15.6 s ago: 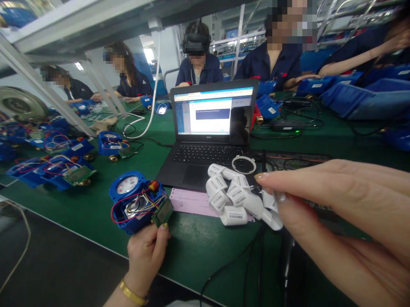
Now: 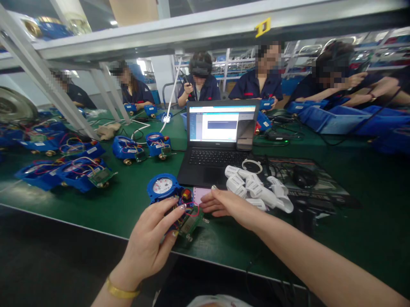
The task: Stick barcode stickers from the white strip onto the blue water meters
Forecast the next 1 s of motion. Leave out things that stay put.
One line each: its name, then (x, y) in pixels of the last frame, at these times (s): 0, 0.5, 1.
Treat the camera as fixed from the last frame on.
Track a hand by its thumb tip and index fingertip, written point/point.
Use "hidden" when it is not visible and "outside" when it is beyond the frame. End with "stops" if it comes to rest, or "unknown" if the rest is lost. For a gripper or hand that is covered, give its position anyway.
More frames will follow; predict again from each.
left hand: (169, 230)/(182, 211) (178, 229)/(191, 218) (171, 209)/(175, 208)
right hand: (205, 184)/(200, 202) (316, 165)/(300, 173) (340, 177)/(333, 174)

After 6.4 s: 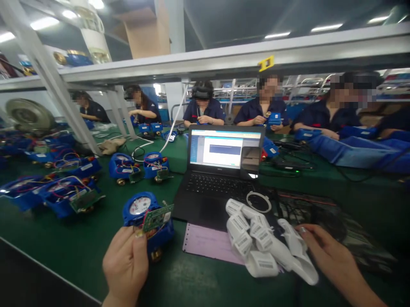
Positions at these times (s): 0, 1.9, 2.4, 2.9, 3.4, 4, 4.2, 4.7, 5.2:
blue water meter with circuit board: (147, 222) hidden hidden (190, 213) stops
white barcode sticker strip: (266, 241) (260, 234) (260, 235) (270, 235) (282, 240) (286, 240) (285, 233) (282, 237) (287, 235)
right hand: (302, 231)/(299, 230) (314, 230)/(309, 229) (313, 244)/(300, 231) (343, 232)/(323, 228) (364, 246)/(328, 223) (345, 256)/(316, 236) (338, 258)/(313, 234) (344, 247)/(320, 231) (359, 243)/(338, 231)

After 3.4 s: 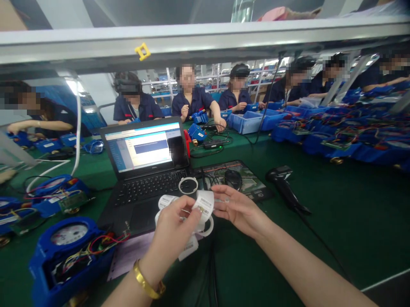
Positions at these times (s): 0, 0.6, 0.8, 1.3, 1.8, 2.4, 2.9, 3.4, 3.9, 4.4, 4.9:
white barcode sticker strip: (192, 222) (194, 220) (194, 214) (193, 218) (195, 216) (191, 219) (194, 218) (196, 219) (199, 217) (193, 216) (192, 220)
left hand: (199, 210)/(198, 214) (202, 197)/(198, 199) (202, 196)/(199, 197) (189, 192)/(186, 199) (194, 208)/(197, 207) (189, 200)/(185, 205) (188, 200)/(182, 211) (185, 196)/(180, 205) (194, 205)/(190, 193) (201, 220)/(206, 209) (196, 213)/(202, 202)
right hand: (224, 202)/(215, 192) (215, 216)/(210, 206) (214, 220)/(209, 205) (217, 209)/(213, 200) (222, 201)/(219, 195) (213, 219)/(207, 209) (202, 231)/(198, 212) (205, 228)/(206, 219) (211, 214)/(207, 212) (211, 212)/(208, 212) (214, 214)/(215, 218)

